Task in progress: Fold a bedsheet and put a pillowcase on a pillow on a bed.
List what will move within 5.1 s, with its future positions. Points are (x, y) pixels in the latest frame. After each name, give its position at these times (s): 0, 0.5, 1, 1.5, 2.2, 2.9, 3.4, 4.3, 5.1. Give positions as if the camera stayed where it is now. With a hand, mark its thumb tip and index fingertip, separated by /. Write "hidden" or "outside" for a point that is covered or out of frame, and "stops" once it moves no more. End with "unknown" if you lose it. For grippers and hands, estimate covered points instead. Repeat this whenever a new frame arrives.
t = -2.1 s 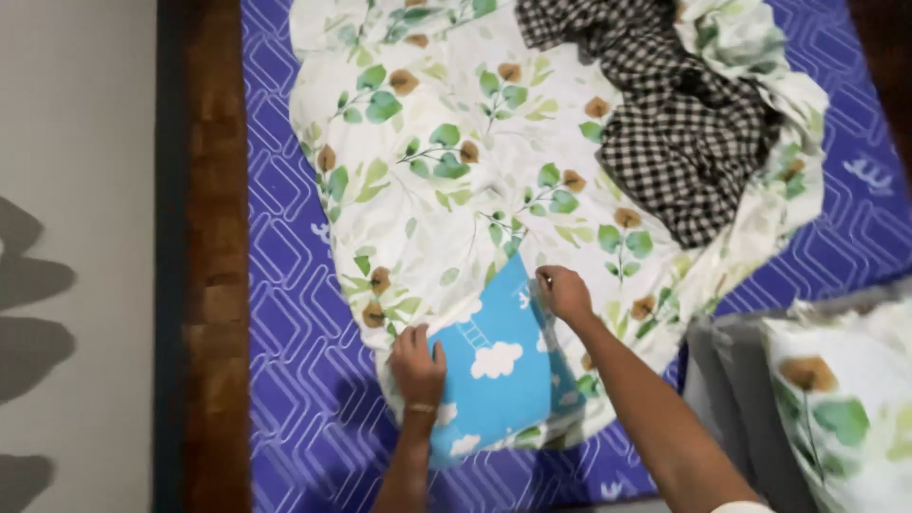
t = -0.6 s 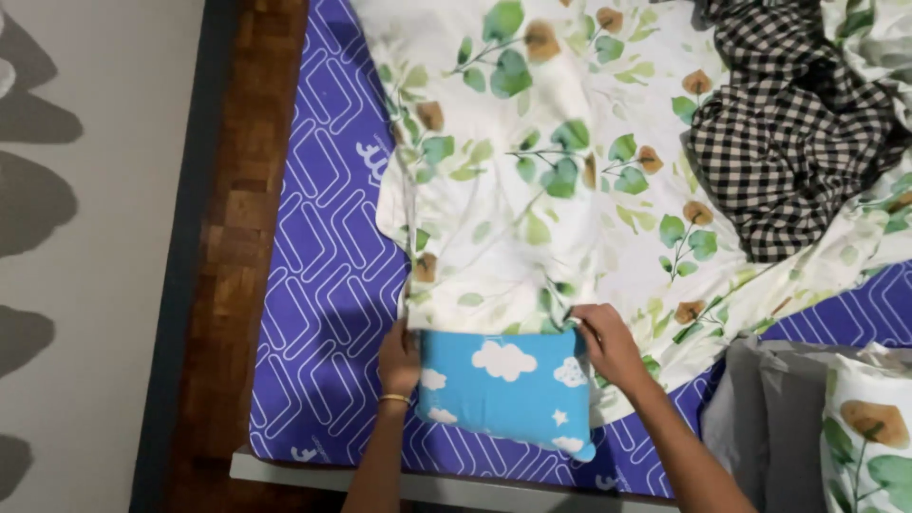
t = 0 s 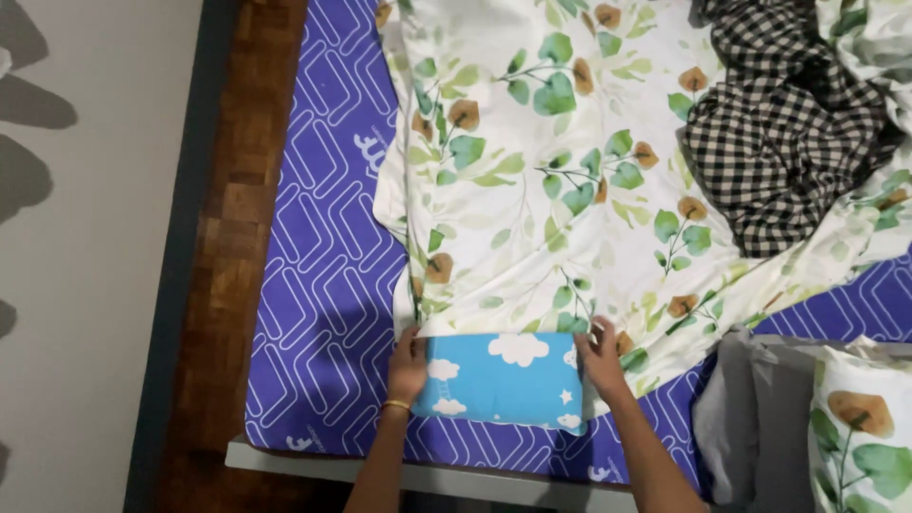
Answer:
blue cloud-print pillow: (502, 378) (539, 341) (525, 342) (502, 362) (484, 365) (523, 348) (509, 363) (526, 379) (527, 326)
white leaf-print pillowcase: (499, 171) (563, 149) (605, 157) (600, 182) (611, 201) (583, 172) (611, 193) (590, 195) (595, 172)
left hand: (421, 338)/(423, 331) (440, 259)/(436, 243) (442, 265)/(443, 261) (424, 291)/(427, 292) (453, 276)/(458, 273) (435, 298)/(439, 294) (433, 304)/(436, 292) (437, 339)/(436, 339) (435, 294)/(439, 295)
right hand: (575, 335)/(592, 320) (658, 305)/(654, 297) (648, 309)/(644, 303) (609, 381)/(611, 358) (600, 385)/(592, 372) (652, 316)/(653, 307) (612, 376)/(610, 362) (615, 373)/(611, 359) (619, 340)/(612, 327)

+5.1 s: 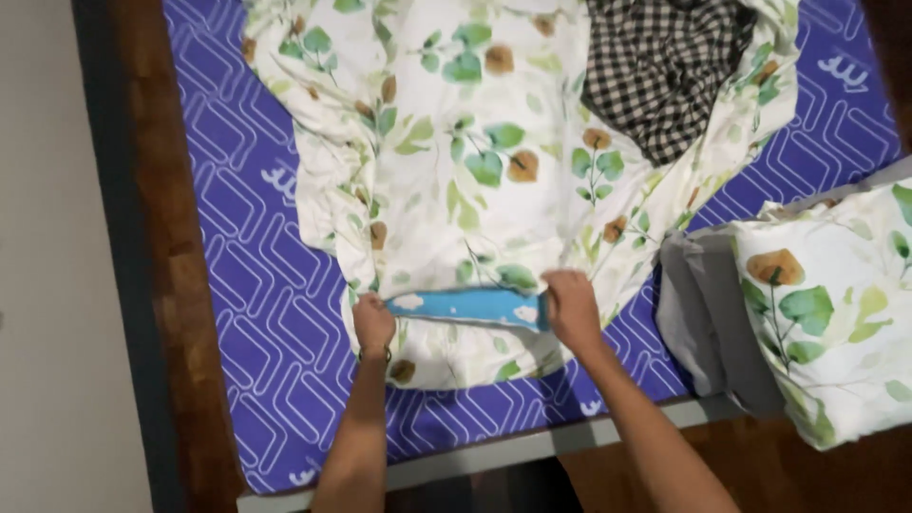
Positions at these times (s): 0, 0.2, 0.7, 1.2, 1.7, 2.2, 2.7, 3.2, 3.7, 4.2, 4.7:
white leaf-print pillowcase: (477, 150) (483, 154) (489, 177) (499, 185) (504, 186) (514, 158) (489, 188) (501, 219) (501, 182) (479, 164) (474, 201)
left hand: (377, 305)/(383, 306) (382, 304)/(384, 299) (393, 342)/(391, 343) (395, 334)/(399, 317) (409, 345)/(414, 326) (406, 308)/(397, 279) (424, 362)/(419, 367) (414, 381)/(408, 373) (433, 306)/(418, 306) (407, 306)/(385, 306) (428, 337)/(422, 342)
right hand: (548, 291)/(539, 281) (547, 310)/(545, 301) (553, 340)/(558, 306) (559, 284)/(569, 284) (563, 321)/(579, 294) (567, 278)/(573, 277) (555, 318)/(565, 326) (572, 333)/(587, 330) (556, 282)/(563, 278) (554, 246)/(566, 244) (557, 311)/(564, 313)

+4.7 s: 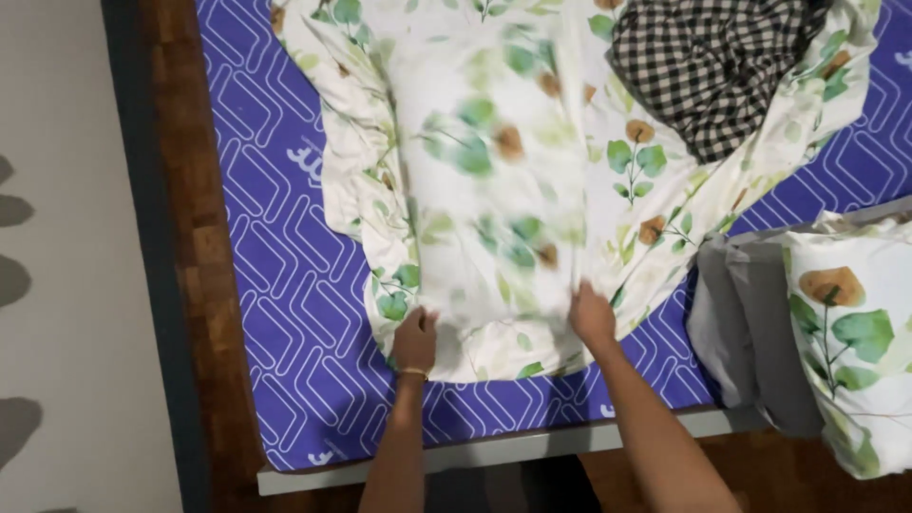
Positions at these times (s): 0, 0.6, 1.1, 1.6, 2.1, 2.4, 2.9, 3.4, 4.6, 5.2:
white leaf-print pillowcase: (492, 171) (506, 173) (509, 152) (488, 183) (493, 162) (467, 124) (484, 126) (480, 127) (450, 151) (445, 175)
left hand: (436, 314)/(429, 318) (423, 299)/(418, 294) (422, 283)/(414, 290) (418, 320)/(408, 333) (437, 284)/(428, 291) (441, 260)/(427, 252) (530, 310)/(528, 291) (460, 270)/(435, 218) (468, 312)/(465, 304) (473, 339)/(473, 324)
right hand: (574, 294)/(581, 296) (577, 300)/(596, 277) (572, 283)/(591, 288) (562, 313)/(573, 318) (539, 266)/(581, 244) (525, 236)/(546, 212) (555, 217)/(577, 216) (533, 245)/(545, 226) (524, 271)/(519, 272) (534, 290)/(531, 290)

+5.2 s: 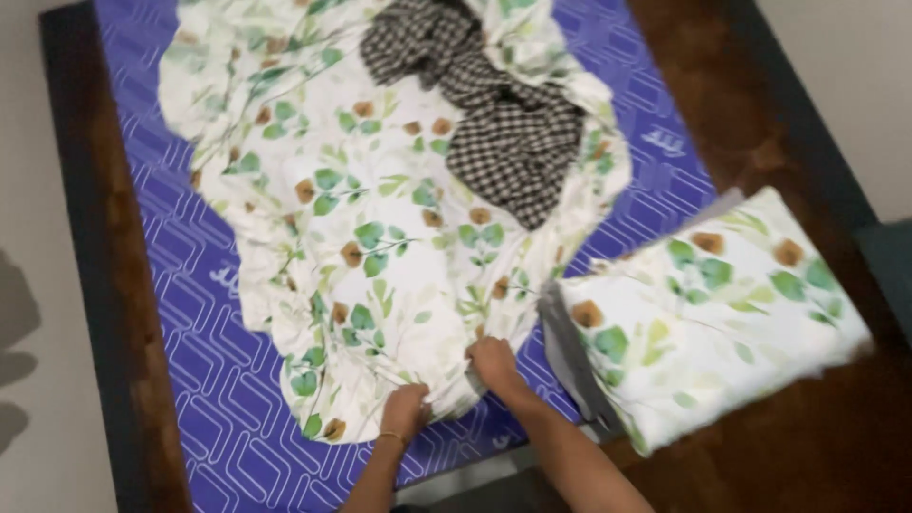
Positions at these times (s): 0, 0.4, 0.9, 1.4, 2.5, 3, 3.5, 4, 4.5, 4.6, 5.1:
white leaf-print pillowcase: (392, 271) (389, 269) (418, 248) (412, 267) (425, 262) (425, 268) (428, 264) (425, 272) (419, 276) (414, 276) (416, 262)
left hand: (427, 407)/(426, 394) (424, 410)/(409, 401) (394, 344)/(390, 360) (378, 361)/(371, 370) (373, 354)/(367, 361) (369, 377)/(367, 383) (379, 369)/(375, 372) (382, 379)/(379, 382) (362, 364)/(358, 357) (361, 351)/(355, 339) (407, 303)/(403, 306)
right hand: (475, 358)/(473, 358) (472, 334)/(482, 328) (476, 329)/(480, 329) (479, 336)/(486, 343) (505, 306)/(509, 316) (501, 343)/(509, 339) (502, 349)/(508, 353) (493, 335)/(509, 334) (429, 376)/(446, 376) (425, 367)/(438, 368) (453, 310)/(450, 313)

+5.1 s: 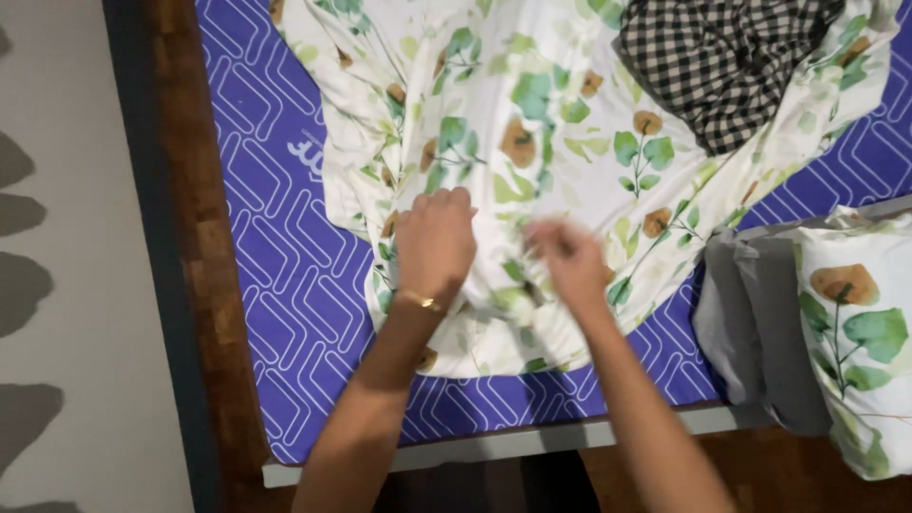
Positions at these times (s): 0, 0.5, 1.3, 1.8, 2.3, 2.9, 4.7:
white leaf-print pillowcase: (492, 150) (530, 165) (516, 181) (524, 164) (527, 189) (528, 183) (487, 216)
left hand: (471, 210)/(464, 214) (536, 248)/(527, 248) (524, 295)/(524, 292) (524, 296)/(520, 289) (524, 328)/(523, 329) (531, 334)/(530, 328) (520, 342)/(513, 336)
right hand: (536, 229)/(528, 232) (605, 222)/(609, 224) (598, 204)/(593, 218) (628, 176)/(627, 192) (611, 219)/(611, 221) (653, 171)/(662, 168) (612, 213)/(614, 201)

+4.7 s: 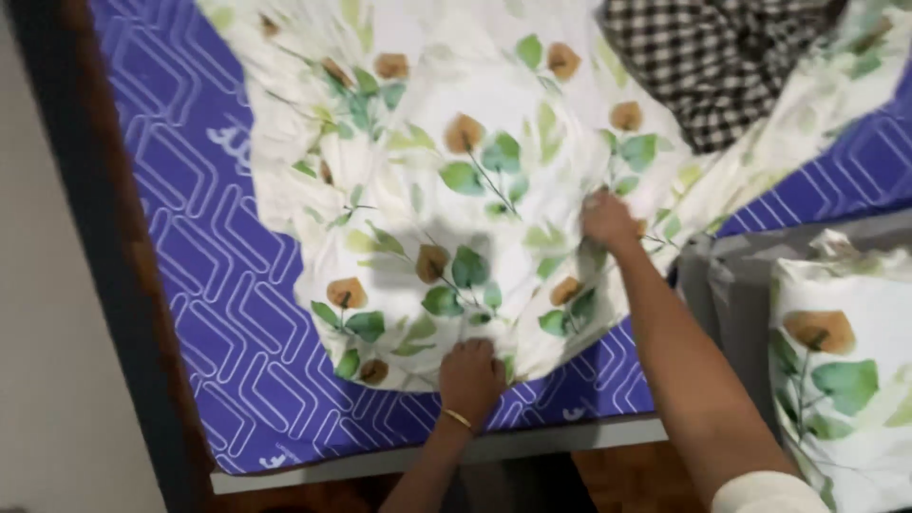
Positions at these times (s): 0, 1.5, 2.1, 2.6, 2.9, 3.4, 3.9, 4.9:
white leaf-print pillowcase: (470, 214) (444, 174) (457, 168) (476, 175) (474, 168) (508, 119) (495, 145) (494, 160)
left hand: (500, 365)/(493, 358) (456, 307)/(448, 309) (380, 312)/(365, 310) (417, 331)/(413, 341) (397, 299)/(374, 287) (410, 231)/(396, 220) (413, 269)/(411, 288) (400, 291)/(385, 284)
right hand: (610, 209)/(613, 195) (551, 219)/(556, 214) (529, 306)/(535, 307) (535, 324)/(551, 323) (530, 291)/(546, 274) (562, 218)/(591, 211) (562, 259)/(579, 263) (589, 273)/(596, 262)

